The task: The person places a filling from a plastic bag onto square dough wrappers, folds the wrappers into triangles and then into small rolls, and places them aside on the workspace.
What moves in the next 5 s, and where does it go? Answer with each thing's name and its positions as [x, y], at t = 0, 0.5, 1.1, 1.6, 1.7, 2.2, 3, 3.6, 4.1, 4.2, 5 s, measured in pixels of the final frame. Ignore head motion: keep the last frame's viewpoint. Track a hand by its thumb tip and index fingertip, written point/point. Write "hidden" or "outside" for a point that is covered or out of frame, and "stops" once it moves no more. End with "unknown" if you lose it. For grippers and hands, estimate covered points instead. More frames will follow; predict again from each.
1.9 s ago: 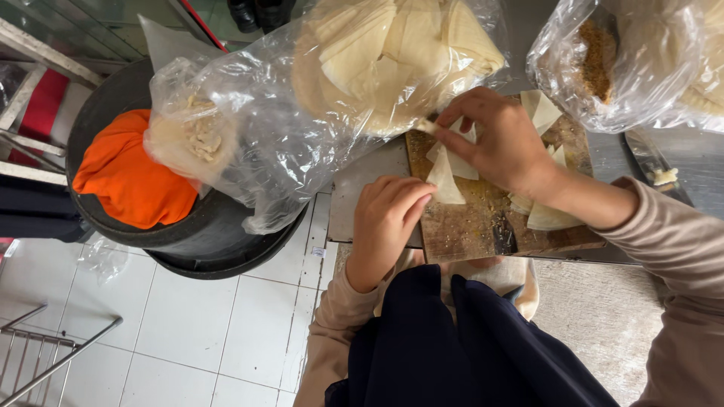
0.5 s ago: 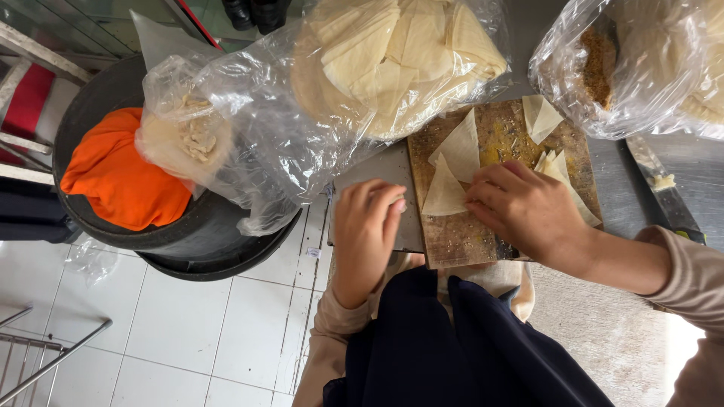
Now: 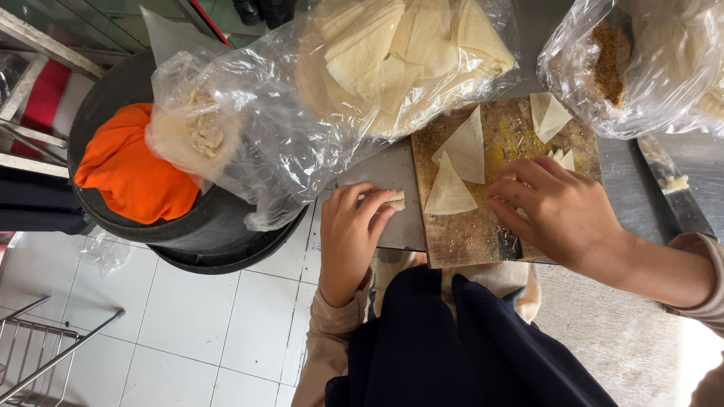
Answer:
small rolled dough wrapper: [394, 198] [389, 197] [376, 185] stops
triangular dough wrapper: [448, 191] [448, 191] [448, 191] [448, 191] [448, 191] [448, 191] [460, 204] [455, 200] [468, 203] [472, 199] [457, 210]
left hand: [394, 211]/[392, 194] [395, 212]/[389, 190] [435, 225]/[429, 204] [434, 216]/[428, 205] [434, 215]/[429, 207] [445, 216]/[433, 196] [454, 205]/[444, 197] [446, 224]/[425, 199] [459, 218]/[451, 209] [461, 214]/[450, 207] [453, 240]/[446, 229]
right hand: [495, 201]/[502, 199] [494, 207]/[497, 200] [469, 208]/[468, 199] [640, 44]/[637, 56] [623, 52]/[628, 63] [610, 65]/[611, 66] [617, 57]/[622, 56] [626, 57]/[632, 54] [661, 47]/[651, 52] [651, 52]/[647, 65] [456, 200]/[449, 193]

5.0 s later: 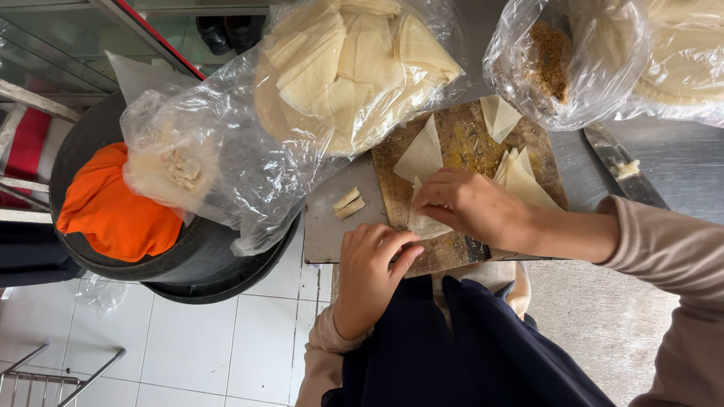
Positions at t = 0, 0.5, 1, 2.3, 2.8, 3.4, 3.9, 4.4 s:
triangular dough wrapper: [427, 219] [427, 219] [427, 219] [427, 219] [427, 219] [418, 199] [430, 207] [435, 236]
knife with green and black handle: [632, 179] [632, 179] [632, 179] [632, 179] [632, 179] [641, 208] [668, 162] [652, 157]
left hand: [422, 249]/[415, 239] [421, 243]/[417, 225] [421, 242]/[407, 222] [427, 238]/[411, 209] [439, 244]/[432, 231] [445, 247]/[460, 235] [461, 255]/[463, 248] [419, 267]/[416, 250]
right hand: [423, 209]/[416, 204] [436, 213]/[428, 203] [442, 209]/[433, 199] [465, 218]/[443, 213] [490, 245]/[491, 233] [646, 261]/[683, 233] [706, 198]/[716, 179] [485, 257]/[476, 237]

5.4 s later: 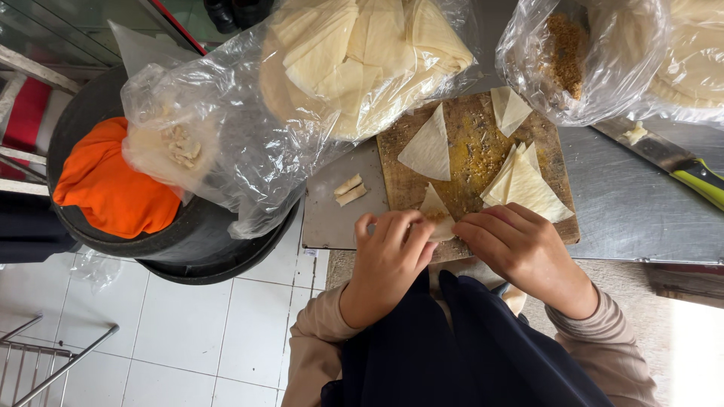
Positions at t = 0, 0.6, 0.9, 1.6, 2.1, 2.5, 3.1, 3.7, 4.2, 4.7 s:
left hand: [434, 241]/[428, 226] [436, 247]/[440, 237] [439, 248]/[439, 238] [441, 246]/[440, 236] [437, 251]/[425, 233] [444, 250]/[437, 231] [440, 250]/[439, 240] [431, 244]/[430, 237] [431, 230]/[430, 222] [431, 228]/[428, 214]
right hand: [469, 246]/[462, 226] [458, 242]/[456, 226] [452, 252]/[454, 228] [455, 247]/[457, 228] [455, 247]/[456, 229] [454, 246]/[456, 229] [456, 245]/[454, 228] [450, 257]/[443, 236] [446, 227]/[446, 216] [442, 222]/[444, 208]

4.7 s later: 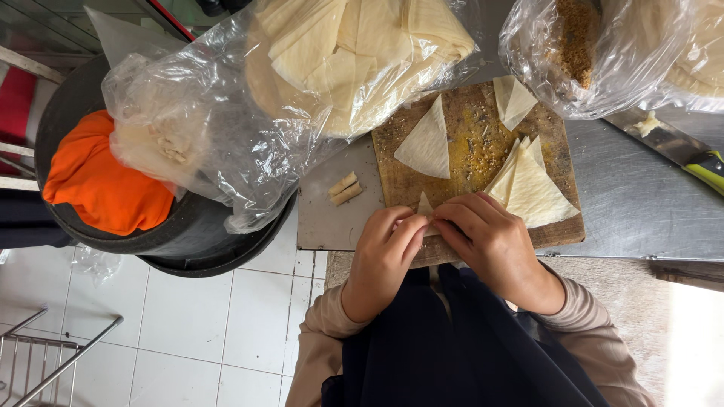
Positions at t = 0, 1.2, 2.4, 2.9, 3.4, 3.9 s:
left hand: [426, 232]/[423, 217] [427, 234]/[422, 221] [428, 222]/[422, 211] [428, 218]/[418, 206] [426, 214]/[418, 198] [425, 208]/[417, 196]
right hand: [437, 226]/[440, 211] [438, 226]/[442, 218] [439, 220]/[433, 203] [436, 214]/[433, 197] [438, 213]/[433, 195] [435, 205]/[434, 192]

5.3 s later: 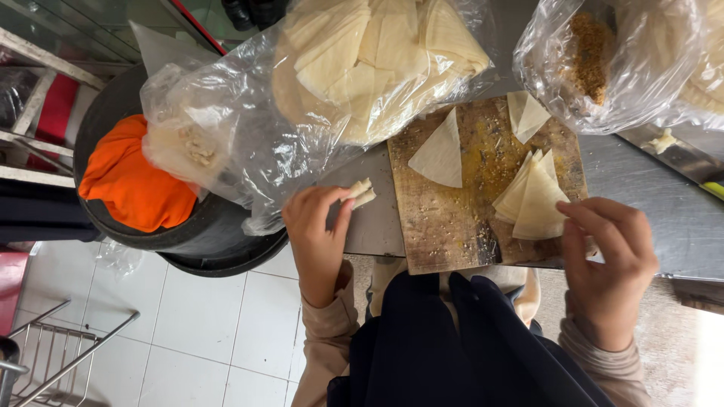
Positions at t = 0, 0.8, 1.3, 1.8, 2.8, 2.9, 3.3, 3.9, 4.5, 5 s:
triangular dough wrapper: [440, 154] [440, 154] [440, 154] [438, 157] [446, 205] stops
left hand: [353, 198]/[344, 189] [445, 217]/[459, 202] [420, 188]/[409, 168] [415, 174]/[410, 174] [448, 249]/[446, 231] [445, 246]/[441, 229] [438, 244]/[435, 229] [435, 241]/[433, 227] [436, 239]/[429, 221] [421, 237]/[418, 233]
right hand: [570, 218]/[566, 210] [585, 219]/[582, 214] [608, 168]/[605, 169] [581, 60]/[591, 63] [596, 52]/[600, 56] [581, 56]/[587, 50] [476, 170]/[467, 167] [486, 197]/[441, 191] [458, 194]/[444, 188] [469, 211]/[462, 195]

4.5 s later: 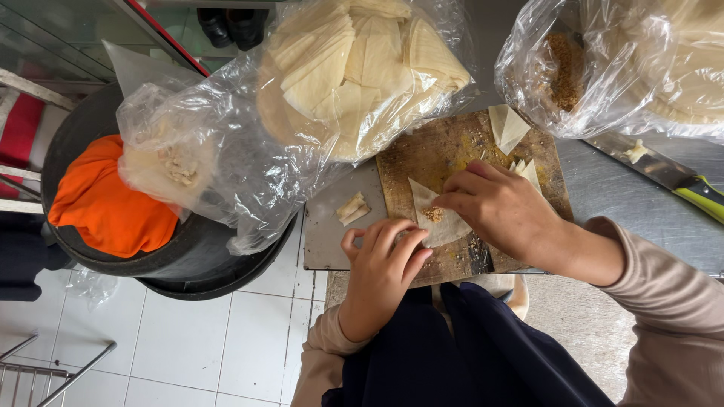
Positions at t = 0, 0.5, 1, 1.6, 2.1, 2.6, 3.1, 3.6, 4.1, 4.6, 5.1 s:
triangular dough wrapper: [436, 217] [436, 217] [426, 223] [423, 224] [422, 223] [423, 224] [428, 222] [426, 213] stops
left hand: [433, 251]/[425, 234] [418, 250]/[415, 246] [414, 251]/[409, 247] [424, 256]/[416, 244] [421, 258]/[416, 244] [426, 270]/[416, 249] [426, 240]/[423, 233] [434, 239]/[425, 231] [429, 238]/[423, 233] [430, 241]/[424, 227] [427, 234]/[423, 226]
right hand: [452, 206]/[438, 200] [463, 223]/[456, 207] [462, 242]/[458, 230] [449, 250]/[439, 231] [441, 263]/[435, 244] [443, 259]/[437, 244] [444, 235]/[447, 227] [440, 227]/[442, 219] [441, 240]/[436, 223] [439, 239]/[438, 224] [441, 230]/[438, 218]

